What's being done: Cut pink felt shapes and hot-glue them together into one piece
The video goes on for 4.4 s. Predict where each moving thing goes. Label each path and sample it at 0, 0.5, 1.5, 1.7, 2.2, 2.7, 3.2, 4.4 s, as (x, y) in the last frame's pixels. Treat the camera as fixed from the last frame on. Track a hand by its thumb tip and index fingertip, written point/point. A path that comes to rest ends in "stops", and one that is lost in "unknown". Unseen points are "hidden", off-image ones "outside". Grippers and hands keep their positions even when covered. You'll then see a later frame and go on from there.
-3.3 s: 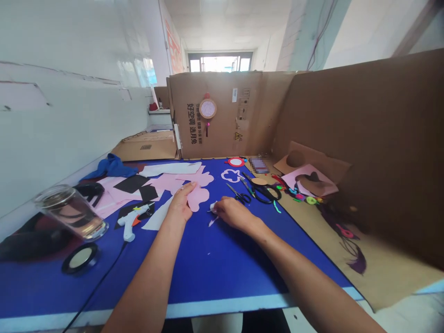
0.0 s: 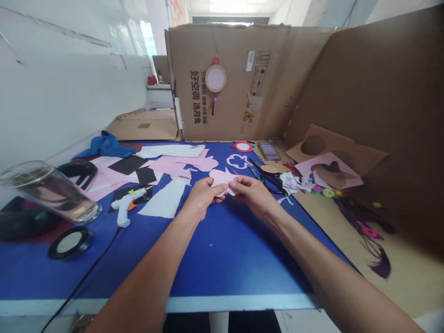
pink felt flower shape with pen marks: (223, 180) (221, 178) (217, 182) (219, 183) (219, 183) (210, 175) (202, 171) (212, 174)
black-handled scissors: hidden hidden (243, 188) (238, 189) (217, 198) (224, 182) (224, 177) (223, 197)
left hand: (230, 186)/(226, 186) (225, 183)/(221, 183) (221, 181)/(211, 184) (223, 183)/(217, 184) (225, 182)/(223, 182) (216, 176)/(213, 175) (207, 170)/(196, 175) (216, 175)/(213, 175)
right hand: (228, 183)/(232, 186) (233, 179)/(234, 184) (250, 192)/(250, 187) (244, 190)/(245, 184) (224, 196)/(226, 190) (228, 190)/(226, 180) (235, 181)/(232, 178) (236, 208)/(232, 204)

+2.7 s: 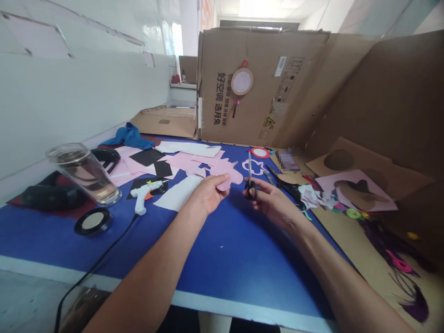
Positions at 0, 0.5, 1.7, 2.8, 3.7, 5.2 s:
pink felt flower shape with pen marks: (228, 176) (220, 171) (229, 175) stops
black-handled scissors: (250, 183) (257, 179) (255, 204) stops
left hand: (234, 177)/(230, 176) (225, 170)/(213, 173) (234, 176)/(231, 176) (233, 174)/(234, 176) (233, 174)/(234, 178) (233, 175)/(236, 181)
right hand: (245, 193)/(243, 183) (254, 185)/(250, 181) (253, 213)/(247, 208) (253, 213)/(248, 208) (253, 214)/(249, 209) (254, 216)/(249, 209)

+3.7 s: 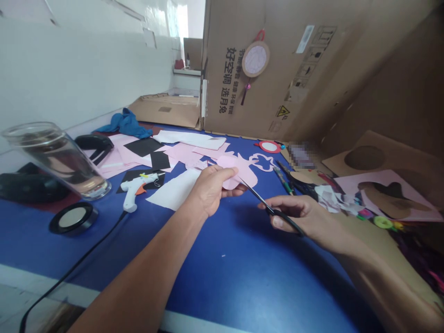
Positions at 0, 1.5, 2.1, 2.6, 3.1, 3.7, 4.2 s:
pink felt flower shape with pen marks: (237, 171) (236, 172) (239, 172) (241, 175) (242, 181) (242, 186) (242, 187)
black-handled scissors: (268, 207) (269, 209) (267, 211) (267, 214) (266, 219) (266, 223) (265, 233)
left hand: (241, 169)/(242, 173) (240, 170)/(243, 177) (247, 171)/(232, 177) (249, 176)/(233, 183) (248, 185)/(235, 188) (247, 190)/(237, 193) (247, 191)/(237, 193)
right hand: (265, 221)/(258, 212) (265, 223)/(258, 212) (266, 226)/(257, 215) (266, 230)/(256, 219) (265, 235)/(256, 226) (266, 240)/(257, 232) (264, 255)/(256, 243)

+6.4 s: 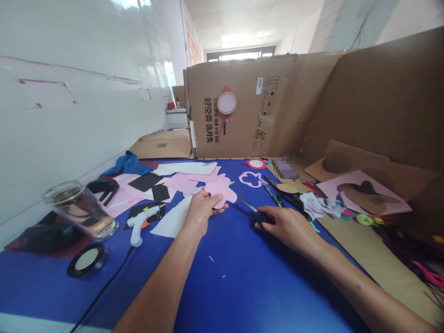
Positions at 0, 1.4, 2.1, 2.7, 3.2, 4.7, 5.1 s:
pink felt flower shape with pen marks: (220, 191) (221, 192) (220, 192) (220, 192) (227, 192) (253, 211) (251, 218)
black-handled scissors: (259, 214) (248, 209) (248, 209) (250, 207) (258, 211) hidden hidden
left hand: (224, 195)/(222, 193) (225, 193)/(221, 188) (226, 193)/(221, 189) (226, 194)/(221, 190) (235, 194)/(228, 191) (260, 213)/(254, 207) (254, 209)/(247, 210)
right hand: (259, 222)/(255, 211) (243, 219)/(240, 214) (243, 219)/(239, 213) (244, 215)/(240, 212) (257, 220)/(252, 212) (261, 203)/(264, 209) (256, 209)/(259, 213)

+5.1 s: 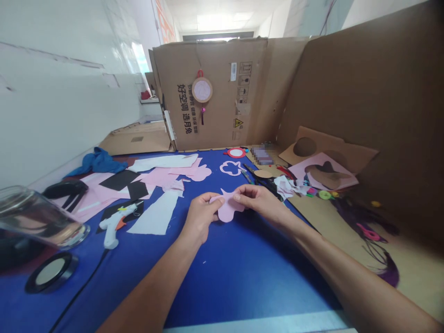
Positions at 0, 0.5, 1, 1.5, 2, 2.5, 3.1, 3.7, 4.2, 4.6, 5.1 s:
pink felt flower shape with pen marks: (228, 206) (227, 212) (234, 199) (220, 191) (222, 191) (226, 197) (225, 199) (230, 213) (232, 210) (229, 202) (234, 193)
left hand: (229, 197)/(224, 199) (230, 198)/(224, 202) (232, 215)/(234, 190) (225, 199)/(225, 194) (232, 196)/(228, 193) (220, 191)/(215, 193) (224, 192)/(220, 196) (235, 199)/(227, 206) (233, 200)/(225, 205) (211, 186)/(210, 185) (214, 193)/(215, 187)
right hand: (231, 198)/(235, 201) (229, 207)/(235, 208) (232, 196)/(239, 197) (238, 183)/(240, 189) (231, 194)/(236, 192) (231, 198)/(237, 194) (236, 189)/(236, 195) (229, 198)/(234, 201) (235, 188)/(234, 198) (233, 196)/(239, 200) (241, 186)/(246, 191)

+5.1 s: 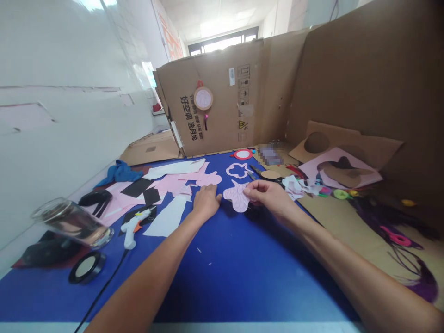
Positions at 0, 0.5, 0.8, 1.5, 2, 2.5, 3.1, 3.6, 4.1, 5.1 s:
pink felt flower shape with pen marks: (237, 196) (244, 189) (240, 197) (226, 232) (229, 234) (232, 233) stops
plain pink felt flower shape: (210, 179) (207, 198) (218, 219) (233, 239) stops
left hand: (220, 196)/(221, 190) (221, 220)/(221, 206) (236, 254)/(234, 232) (245, 293)/(243, 268) (246, 295)/(243, 269) (243, 287)/(240, 261) (244, 289)/(240, 263) (245, 289)/(241, 263) (244, 268)/(243, 249) (244, 267)/(243, 249)
right hand: (242, 190)/(249, 194) (249, 185)/(256, 189) (244, 193)/(251, 194) (227, 228)/(235, 224) (231, 227)/(235, 226) (237, 226)/(235, 223) (239, 228)/(239, 223) (238, 228)/(240, 221) (238, 228)/(241, 220) (251, 219)/(253, 220)

